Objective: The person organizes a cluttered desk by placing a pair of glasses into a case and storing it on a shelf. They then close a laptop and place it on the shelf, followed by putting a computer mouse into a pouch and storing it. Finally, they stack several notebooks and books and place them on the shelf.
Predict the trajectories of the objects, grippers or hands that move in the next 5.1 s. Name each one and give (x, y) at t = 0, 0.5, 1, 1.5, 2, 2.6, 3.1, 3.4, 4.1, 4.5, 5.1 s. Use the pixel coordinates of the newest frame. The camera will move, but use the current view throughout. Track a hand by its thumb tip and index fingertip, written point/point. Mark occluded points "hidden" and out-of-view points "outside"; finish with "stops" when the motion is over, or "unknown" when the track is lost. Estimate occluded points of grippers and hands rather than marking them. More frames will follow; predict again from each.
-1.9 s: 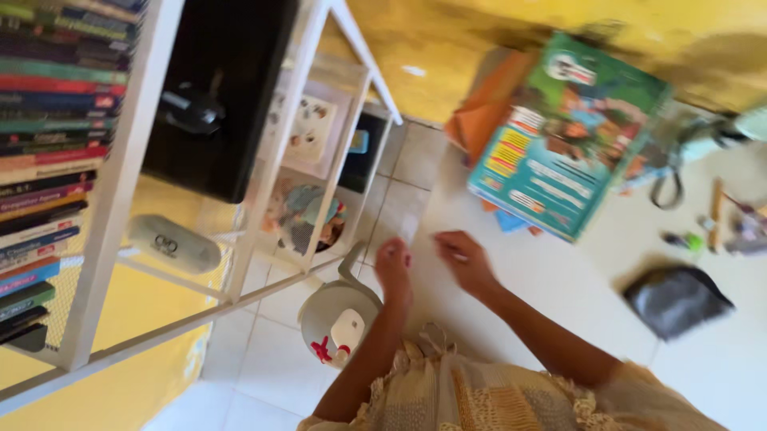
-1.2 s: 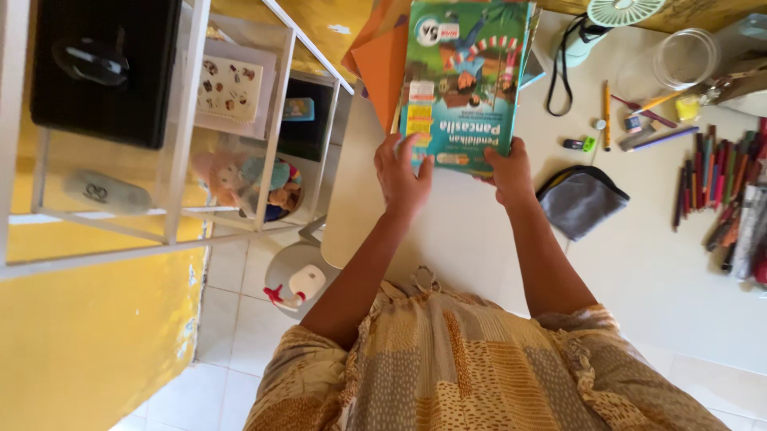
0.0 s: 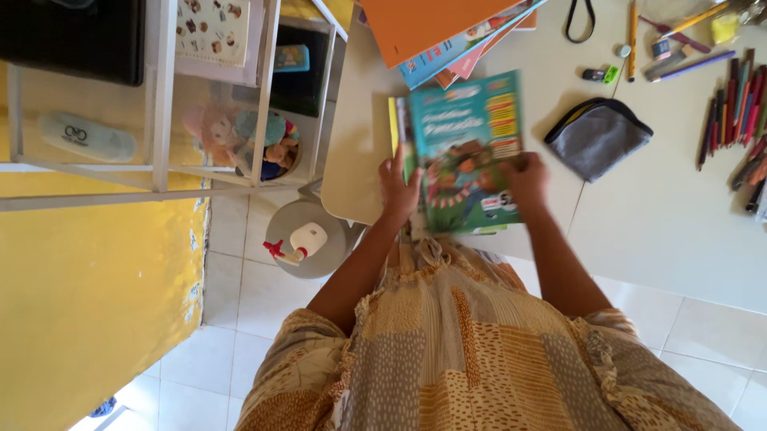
green Pancasila textbook: (470, 153) (504, 138) (502, 128) (445, 116) (413, 94) (413, 94) (413, 94) (413, 94) (413, 94) hidden hidden
textbooks with yellow and white covers: (404, 132) (420, 148) (420, 122) (501, 92) hidden hidden hidden hidden hidden hidden hidden
blue 5A textbook: (449, 53) (449, 53) (449, 53) (449, 53) (455, 40) (523, 144) (444, 182) (462, 135) (457, 136) (443, 145) (483, 134)
orange notebook with white label: (425, 18) (425, 18) (425, 18) (425, 18) outside (380, 10) (459, 65) (575, 100) (592, 110) stops
left hand: (416, 168)/(393, 142) (414, 162)/(397, 147) (426, 174)/(421, 148) (417, 165)/(396, 136) (394, 44)/(384, 49) (313, 73)/(312, 69) (372, 78)/(372, 72) (443, 125)/(432, 100) (417, 156)/(408, 149) (414, 152)/(393, 141) (432, 175)/(427, 152)
right hand: (502, 165)/(516, 157) (540, 155)/(546, 152) (533, 158)/(538, 149) (488, 145)/(503, 122) (481, 29)/(501, 22) (518, 124)/(510, 111) (539, 114)/(509, 101) (592, 162)/(604, 143) (584, 128)/(594, 125) (472, 150)/(498, 116) (517, 152)/(521, 134)

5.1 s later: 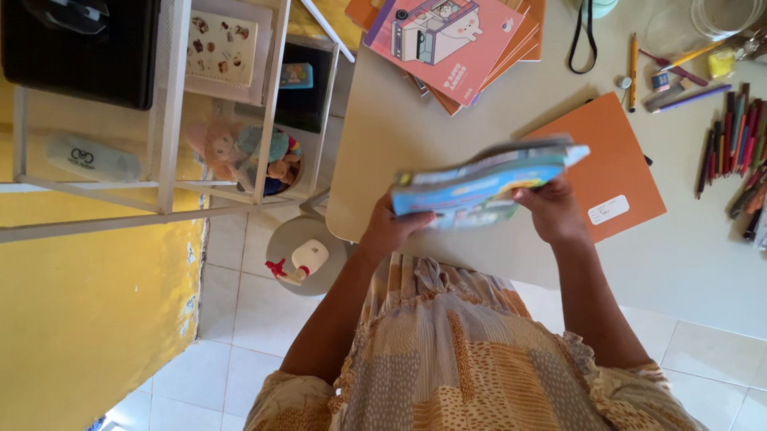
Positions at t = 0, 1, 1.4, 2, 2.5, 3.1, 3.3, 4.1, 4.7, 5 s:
blue 5A textbook: (479, 189) (415, 177) (378, 173) (343, 159) stops
pink bunny truck notebook: (441, 36) (441, 36) (441, 36) (422, 37) (432, 151) (372, 148) (369, 152) (390, 166) (380, 168) (345, 179)
tan paper notebook: hidden outside outside outside outside (475, 9) (463, 67) (449, 157) (435, 222) (383, 121)
orange notebook with white label: hidden hidden hidden hidden outside outside outside outside (416, 15) (443, 69)
left hand: (428, 216)/(424, 193) (389, 206)/(380, 195) (364, 207)/(346, 204) (404, 144)/(378, 129) (424, 163)/(420, 153) (368, 174)/(368, 165) (366, 172)/(369, 162) (391, 184)/(370, 161) (381, 190)/(380, 178) (343, 200)/(344, 180)
right hand: (513, 194)/(517, 177) (468, 195)/(471, 176) (427, 181)/(434, 167) (461, 87)/(477, 84) (497, 115)/(494, 113) (504, 44)/(514, 33) (521, 83)/(518, 81) (474, 49)/(486, 20) (507, 74)/(519, 58) (518, 122)/(526, 105)

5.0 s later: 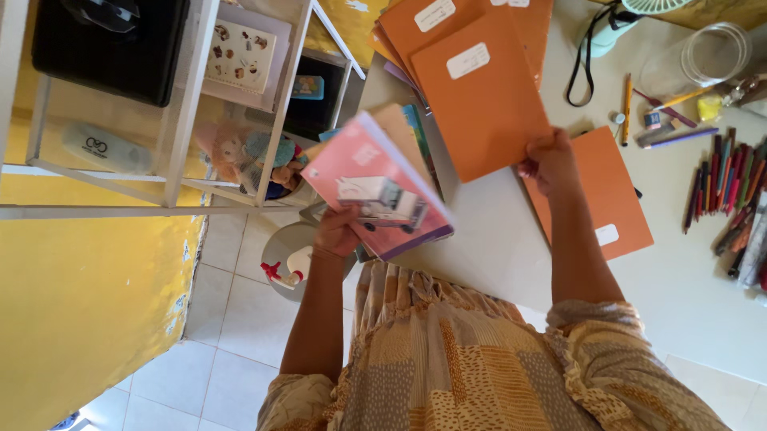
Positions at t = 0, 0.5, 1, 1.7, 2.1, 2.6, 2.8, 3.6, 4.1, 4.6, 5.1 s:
pink bunny truck notebook: (378, 192) (419, 208) (433, 215) (432, 211) (440, 210) (456, 210) (456, 210) (456, 210) (456, 210) (456, 210) (454, 230)
tan paper notebook: (401, 134) (384, 143) (390, 165) (387, 161) (393, 154) (395, 153) (397, 153) (401, 151) (401, 151) hidden hidden
orange notebook with white label: (482, 96) (561, 198) (517, 217) (517, 217) (517, 217) (517, 217) (517, 217) hidden hidden hidden hidden
orange notebook with white label: (413, 26) (413, 26) (470, 78) (576, 198) (644, 200) stops
bunch of orange notebooks: hidden hidden hidden (461, 67) (461, 67) (451, 71) (463, 101) (556, 190) (571, 208) stops
orange notebook with stickers: (533, 30) (533, 30) (533, 30) (533, 30) (533, 30) (533, 30) (533, 30) (533, 30) (533, 30) (538, 56) (511, 174)
left hand: (357, 208)/(359, 188) (394, 219)/(393, 189) (409, 218)/(411, 208) (409, 211)/(410, 205) (403, 204)/(372, 185) (417, 124)/(410, 121) (412, 132)/(413, 129) (509, 220)/(504, 218) (507, 227)/(494, 211) (490, 215)/(485, 203) (404, 220)/(383, 211)
right hand: (531, 146)/(539, 131) (615, 238)/(626, 220) (487, 123)/(520, 118) (584, 244)/(598, 244) (539, 156)/(572, 132) (497, 103)/(513, 86) (509, 139)/(508, 136) (598, 234)/(602, 222) (626, 217)/(634, 198) (541, 96)/(555, 82) (526, 197)/(531, 191)

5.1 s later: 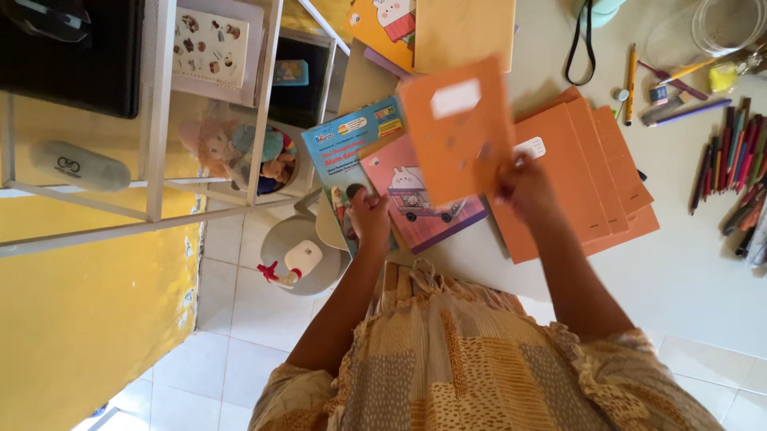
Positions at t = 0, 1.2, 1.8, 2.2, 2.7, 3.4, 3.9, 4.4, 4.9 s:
pink bunny truck notebook: (419, 198) (401, 211) (395, 191) (392, 190) (373, 187) (397, 174) (397, 177) (406, 172) hidden
yellowish tan paper notebook: (464, 30) (464, 30) (466, 31) (431, 106) (438, 179) (412, 158) (406, 163) (410, 165) (403, 192)
left hand: (386, 198)/(366, 190) (389, 178)/(387, 167) (380, 177)/(370, 173) (371, 166)/(368, 169) (369, 166)/(369, 162) (390, 183)/(381, 164) (403, 171)/(370, 150) (387, 169)/(371, 157) (398, 202)/(380, 197)
right hand: (503, 165)/(509, 158) (416, 142)/(405, 136) (491, 70)/(512, 56) (495, 140)/(487, 134) (411, 136)/(406, 119) (450, 166)/(448, 148) (442, 162)/(445, 137) (450, 158)/(449, 144) (456, 135)/(463, 135)

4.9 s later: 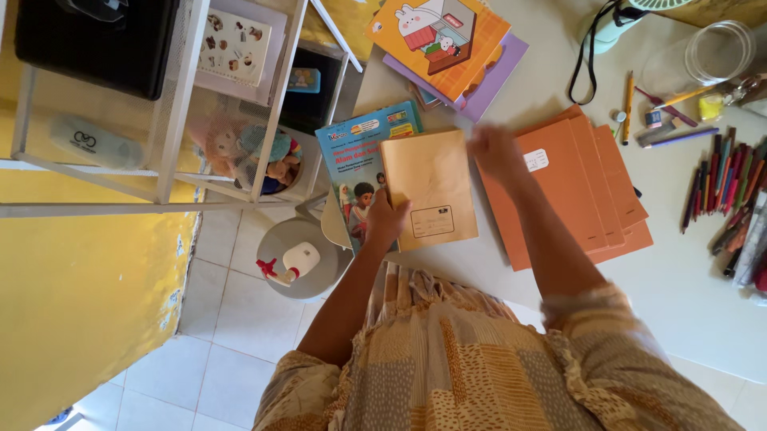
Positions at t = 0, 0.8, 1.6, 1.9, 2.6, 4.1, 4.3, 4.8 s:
yellowish tan paper notebook: (429, 189) (443, 222) (443, 222) (443, 222) (443, 222) hidden hidden hidden
yellow-orange bunny cafe notebook: (439, 36) (430, 88) (504, 111) (534, 124) (442, 162) (454, 127) stops
purple capybara notebook: (497, 74) (502, 133) (421, 152) (429, 165) (392, 161) hidden (389, 183) (389, 183)
white dino party notebook: hidden (447, 29) (447, 29) (447, 29) (447, 29) (522, 38) (511, 77) (460, 173)
left hand: (409, 204)/(391, 197) (426, 136)/(431, 134) (392, 131)/(414, 128) (384, 142)/(407, 143) (418, 183)/(381, 161) (413, 143)/(403, 133) (427, 150)/(426, 137) (431, 195)/(421, 186)
right hand: (472, 142)/(478, 142) (452, 159)/(453, 143) (522, 138)/(523, 119) (542, 151)/(539, 134) (462, 176)/(488, 152) (573, 89)/(570, 81) (554, 139)/(552, 133) (498, 211)/(499, 195)

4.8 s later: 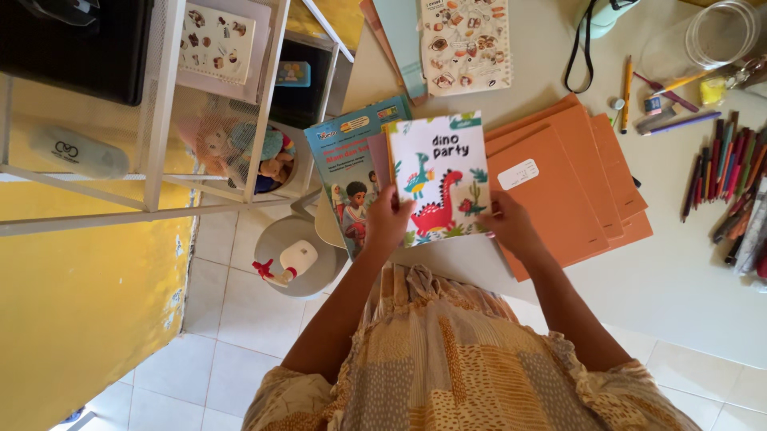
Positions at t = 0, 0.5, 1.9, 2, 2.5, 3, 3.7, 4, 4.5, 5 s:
white dino party notebook: (440, 180) (412, 190) stops
cream patterned spiral notebook: (466, 42) (458, 39) (308, 87) (282, 76) (211, 31) (224, 44) (187, 32) stops
light blue notebook: (401, 42) (401, 42) (401, 42) (401, 42) (401, 42) (401, 42) (421, 21) (440, 12) (459, 43) (523, 77)
brown bunny cafe notebook: (376, 30) (376, 30) (376, 30) (376, 30) (376, 30) (376, 30) (376, 30) (371, 11) (393, 67) (389, 148)
left hand: (414, 201)/(403, 193) (407, 199)/(383, 177) (309, 153)/(298, 136) (286, 142)/(278, 127) (210, 73)/(205, 68) (217, 64)/(217, 74) (358, 74)/(356, 67) (400, 58)/(391, 51) (394, 80)/(378, 67) (368, 168)/(363, 146)
right hand: (482, 215)/(482, 199) (490, 82)/(509, 73) (335, 70)/(336, 45) (304, 59)/(305, 37) (287, 74)/(288, 64) (282, 69)/(283, 57) (444, 57)/(475, 27) (472, 38)/(486, 31) (486, 80)/(487, 75) (544, 122)/(544, 114)

